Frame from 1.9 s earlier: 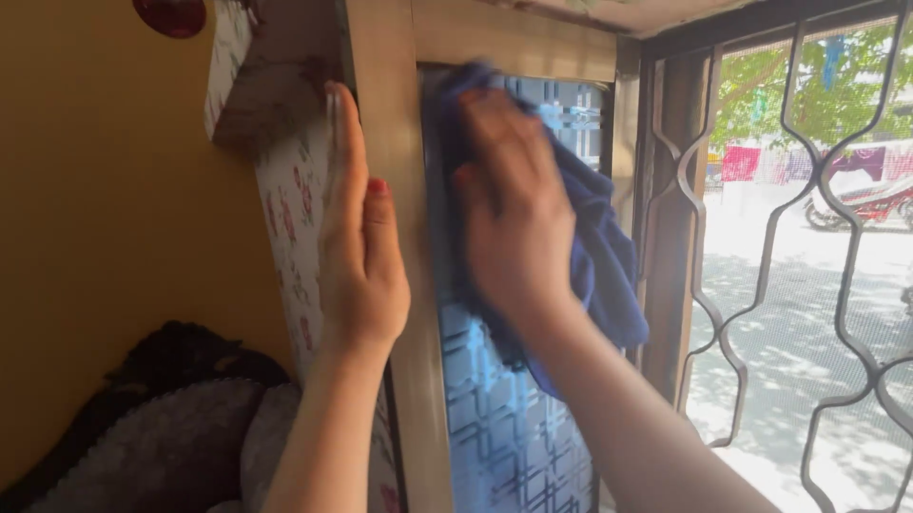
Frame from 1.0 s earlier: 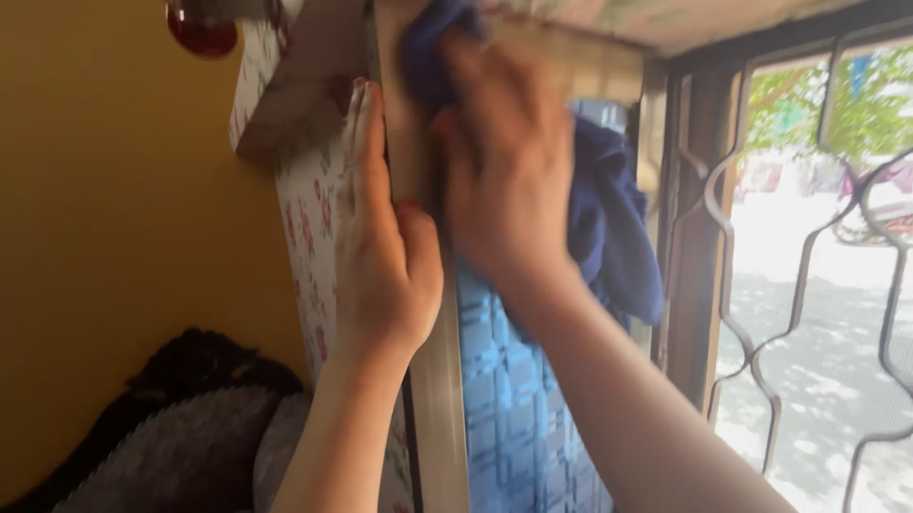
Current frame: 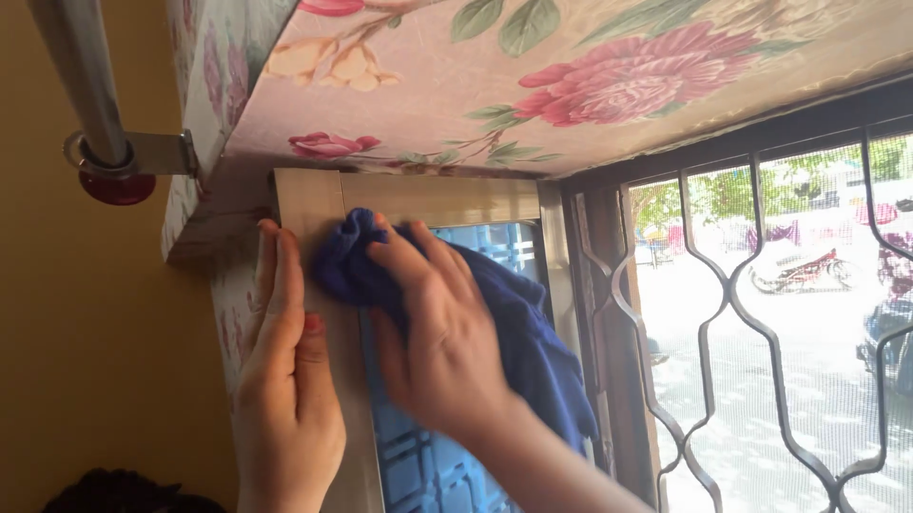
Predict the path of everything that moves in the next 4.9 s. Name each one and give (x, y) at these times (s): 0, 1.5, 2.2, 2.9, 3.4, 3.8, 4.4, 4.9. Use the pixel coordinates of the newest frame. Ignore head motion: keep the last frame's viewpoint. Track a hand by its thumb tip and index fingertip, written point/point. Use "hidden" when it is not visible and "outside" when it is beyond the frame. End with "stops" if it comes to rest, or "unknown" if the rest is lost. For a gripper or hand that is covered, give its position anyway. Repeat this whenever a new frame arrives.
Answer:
dark blue cleaning cloth: (492, 316) (521, 315) (479, 389) (520, 444) (503, 468) (470, 440) (483, 468) (503, 400)
left hand: (308, 318)/(280, 239) (309, 309)/(277, 215) (288, 360)/(249, 280) (357, 363)/(383, 340) (321, 389)/(370, 395) (313, 417)/(355, 433) (318, 436)/(338, 478) (308, 449)/(339, 493)
right hand: (387, 308)/(391, 239) (434, 256)/(435, 208) (384, 334)/(392, 276) (426, 422)/(423, 373) (395, 459)/(387, 413) (377, 428)/(380, 383) (393, 461)/(390, 416) (389, 341)/(398, 338)

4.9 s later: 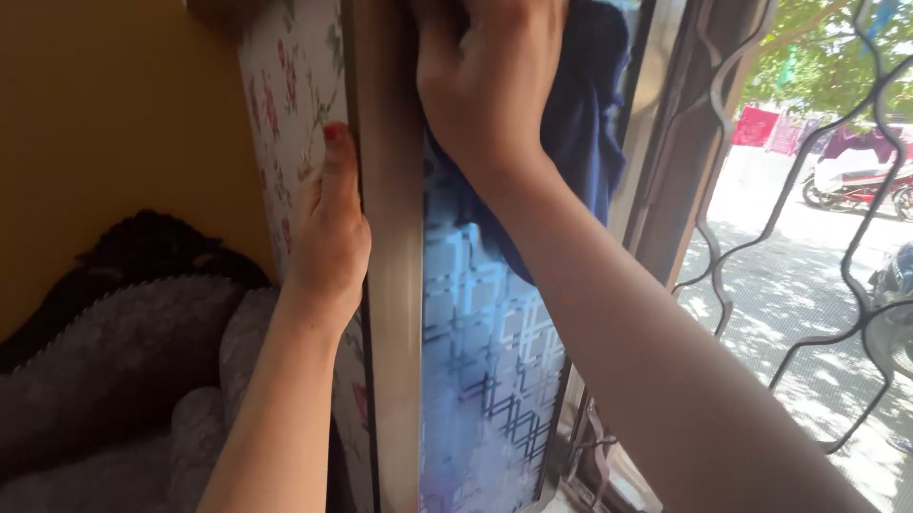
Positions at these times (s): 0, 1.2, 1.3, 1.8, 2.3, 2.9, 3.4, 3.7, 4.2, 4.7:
dark blue cleaning cloth: (571, 114) (516, 300) (514, 274) (503, 322) (496, 334) (473, 374) (489, 387) (497, 445) (528, 491) (542, 401)
left hand: (334, 127)/(370, 188) (335, 259)/(382, 248) (342, 260)/(385, 247) (353, 266)/(396, 258) (351, 278)/(389, 267) (343, 304)/(382, 292) (363, 336)/(399, 302) (376, 375)/(394, 319) (374, 469)/(393, 396) (316, 357)/(371, 334)
right hand: (435, 8)/(448, 5) (421, 307)/(415, 253) (425, 274)/(420, 218) (413, 301)/(427, 252) (427, 280)/(450, 244) (409, 326)/(443, 293) (433, 329)/(461, 300) (434, 414)/(467, 378) (459, 438)/(495, 399) (512, 324)/(556, 309)

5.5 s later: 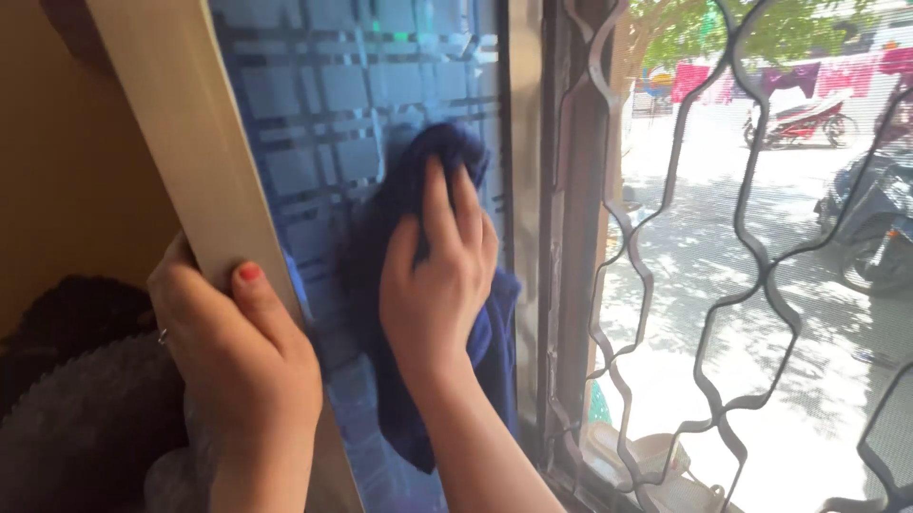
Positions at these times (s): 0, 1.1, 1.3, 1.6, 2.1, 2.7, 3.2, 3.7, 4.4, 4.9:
dark blue cleaning cloth: (435, 292) (447, 247) (476, 262) (506, 247) (500, 272) (497, 327) (532, 428) outside outside outside
left hand: (254, 262)/(199, 231) (231, 133)/(216, 145) (237, 127)/(230, 148) (261, 163)/(274, 177) (281, 207)/(279, 212) (355, 266)/(290, 207) (373, 295)/(324, 220) (449, 383)/(460, 308) (525, 511)/(553, 431) outside/(502, 478)
right hand: (412, 218)/(437, 157) (305, 134)/(329, 82) (368, 115)/(392, 79) (419, 132)/(437, 96) (427, 202)/(447, 154) (447, 266)/(511, 211) (443, 417)/(497, 344) (515, 453)/(582, 425) outside/(604, 509) outside/(507, 502)

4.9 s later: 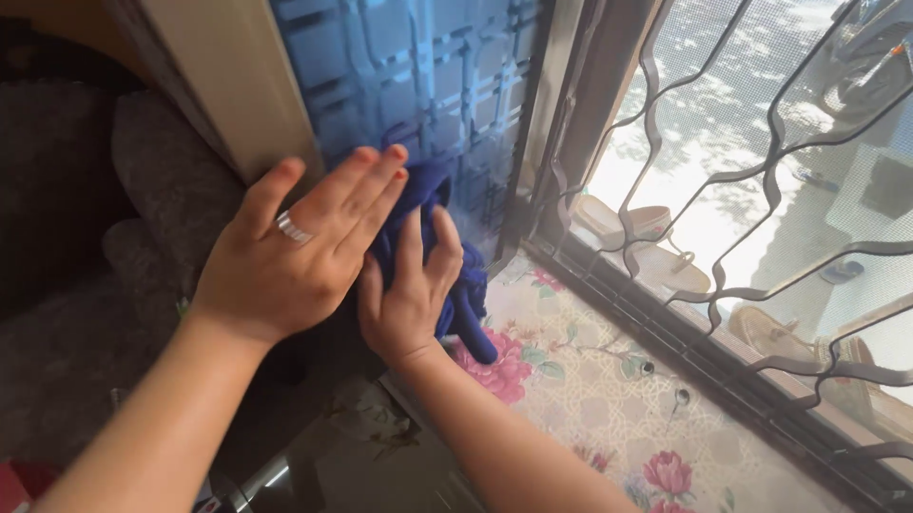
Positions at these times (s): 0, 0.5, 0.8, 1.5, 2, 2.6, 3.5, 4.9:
dark blue cleaning cloth: (435, 256) (460, 303) (432, 358) (438, 477) outside outside hidden hidden
left hand: (376, 228)/(398, 164) (341, 244)/(372, 186) (291, 292)/(317, 202) (295, 394)/(318, 317) (247, 467)/(297, 377) outside/(185, 493) unknown
right hand: (377, 259)/(423, 210) (458, 261)/(501, 240) (409, 325)/(435, 267) (424, 428)/(440, 368) outside outside unknown

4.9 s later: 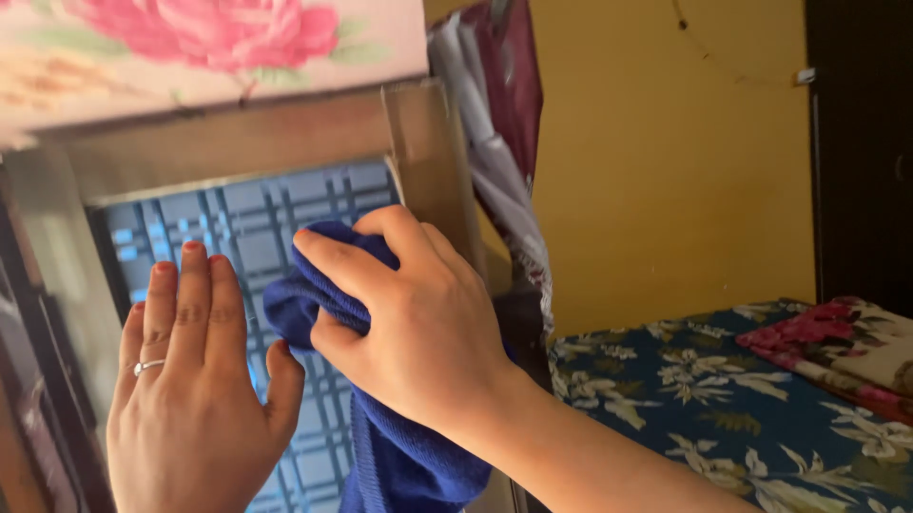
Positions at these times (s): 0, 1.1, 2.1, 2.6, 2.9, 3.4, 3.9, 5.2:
dark blue cleaning cloth: (392, 385) (477, 252) (513, 258) (512, 286) (490, 262) (508, 288) (504, 303) (518, 289)
left hand: (277, 342)/(213, 258) (348, 210)/(341, 130) (363, 235)/(362, 158) (369, 243)/(362, 166) (349, 251)/(333, 185) (358, 241)/(342, 175) (348, 244)/(339, 178) (356, 251)/(330, 183)
right hand: (323, 324)/(301, 245) (415, 164)/(407, 103) (404, 179)/(403, 131) (406, 234)/(386, 192) (379, 205)/(382, 189) (389, 237)/(389, 221) (396, 242)/(386, 224) (402, 229)/(399, 189)

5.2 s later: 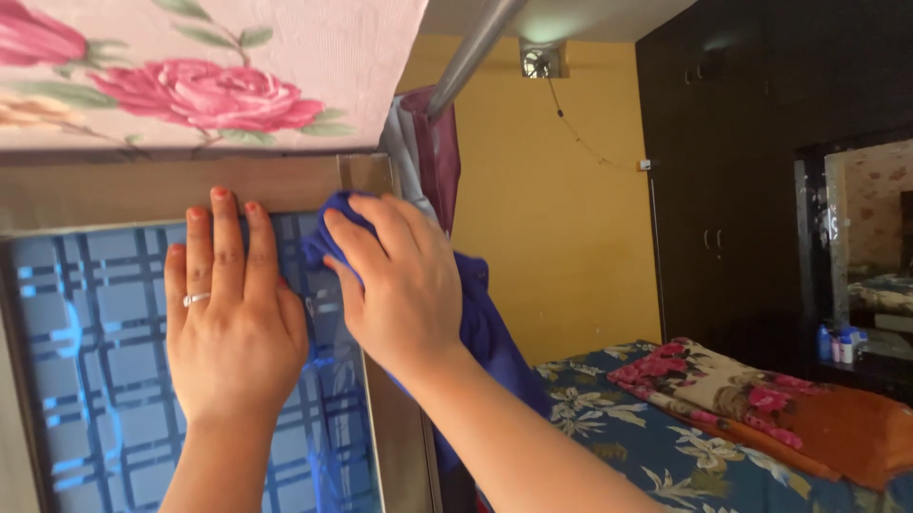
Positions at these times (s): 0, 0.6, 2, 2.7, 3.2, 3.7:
dark blue cleaning cloth: (449, 321) (439, 346) (437, 335) (432, 325) (429, 260) (358, 248)
left hand: (274, 278)/(249, 203) (292, 290)/(281, 224) (287, 295)/(277, 228) (281, 290)/(272, 222) (216, 257)/(155, 186) (214, 253)/(142, 197)
right hand: (330, 256)/(331, 213) (324, 289)/(327, 255) (331, 284)/(327, 247) (322, 268)/(318, 234) (286, 188)/(288, 158) (190, 205)/(178, 191)

